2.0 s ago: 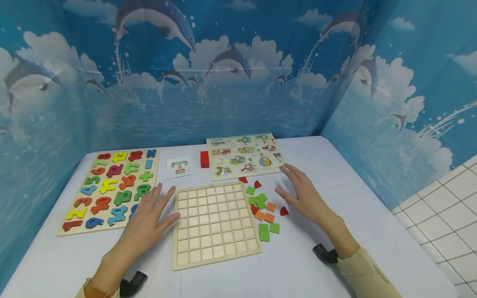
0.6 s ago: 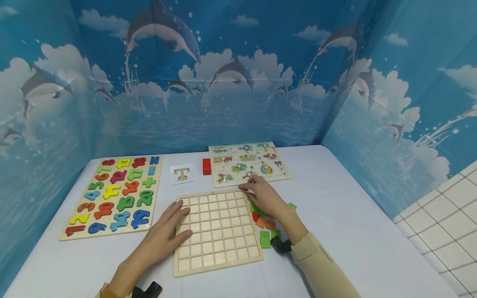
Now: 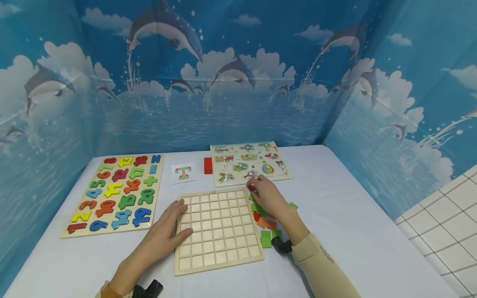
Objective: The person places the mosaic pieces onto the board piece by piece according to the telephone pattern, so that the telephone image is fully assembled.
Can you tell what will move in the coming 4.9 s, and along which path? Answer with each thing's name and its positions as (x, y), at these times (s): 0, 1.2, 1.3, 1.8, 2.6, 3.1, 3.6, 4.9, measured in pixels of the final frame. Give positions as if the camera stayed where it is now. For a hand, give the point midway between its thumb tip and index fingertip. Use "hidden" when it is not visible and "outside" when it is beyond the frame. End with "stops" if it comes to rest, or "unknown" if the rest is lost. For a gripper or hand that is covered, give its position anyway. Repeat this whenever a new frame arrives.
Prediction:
red quarter-circle tile: (251, 188) (253, 194) (253, 193) (252, 187) (232, 199) stops
right hand: (256, 190) (256, 194) (257, 194) (255, 191) (240, 198) (242, 198) (240, 201) (267, 194)

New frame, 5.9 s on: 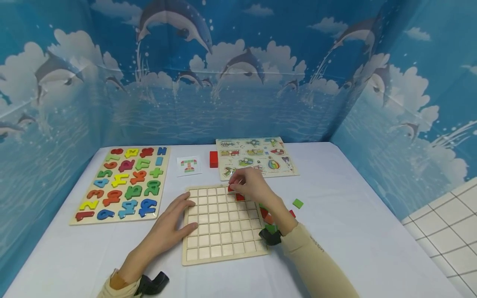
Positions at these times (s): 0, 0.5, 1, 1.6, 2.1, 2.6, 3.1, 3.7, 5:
red quarter-circle tile: (231, 189) (204, 199) stops
green square tile: (260, 196) (260, 196) (260, 196) (260, 196) (260, 196) (260, 196) (261, 196) (245, 204) (241, 204)
right hand: (238, 186) (212, 194) (210, 198) (214, 201) (250, 192) (267, 197) (268, 194) (252, 200) (265, 191)

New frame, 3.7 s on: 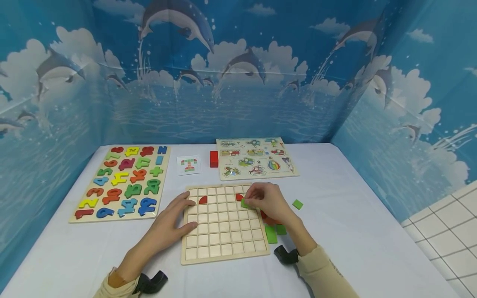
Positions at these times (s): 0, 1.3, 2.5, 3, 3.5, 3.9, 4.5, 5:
green square tile: (269, 208) (269, 208) (273, 198) (240, 193) (205, 203) (203, 207) stops
right hand: (252, 200) (265, 192) (276, 198) (243, 194) (208, 207) (207, 209) (210, 210) (246, 202)

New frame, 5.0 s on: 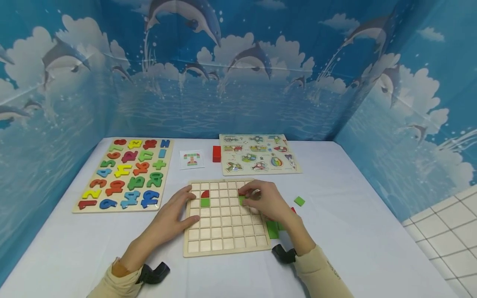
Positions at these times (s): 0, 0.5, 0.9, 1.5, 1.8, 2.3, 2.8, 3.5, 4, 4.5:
green square tile: (265, 201) (265, 201) (265, 199) (264, 195) (264, 188) (229, 183) (218, 193) stops
right hand: (248, 198) (273, 194) (271, 200) (273, 194) (273, 188) (237, 181) (227, 190) (224, 195) (245, 186) (280, 190)

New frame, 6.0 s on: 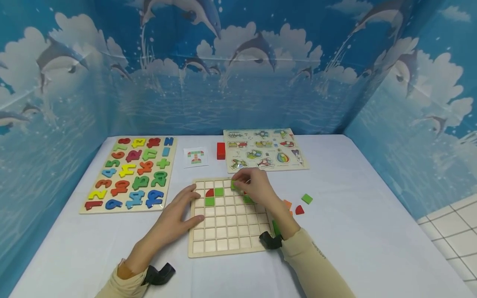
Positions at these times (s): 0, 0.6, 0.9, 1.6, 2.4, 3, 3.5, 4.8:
green square tile: (307, 199) (307, 199) (307, 199) (307, 199) (307, 197) (307, 196) (289, 186) (237, 191)
right hand: (240, 183) (235, 188) (236, 188) (272, 190) (312, 193) (312, 194) (297, 183) (244, 189)

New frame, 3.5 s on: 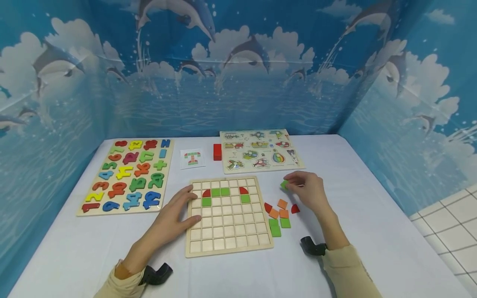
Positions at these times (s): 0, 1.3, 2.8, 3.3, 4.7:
green square tile: (285, 185) (234, 191) stops
orange square tile: (282, 204) (282, 204) (282, 203) (275, 197) (225, 201)
right hand: (292, 182) (240, 189) (285, 204) (277, 193) (231, 201)

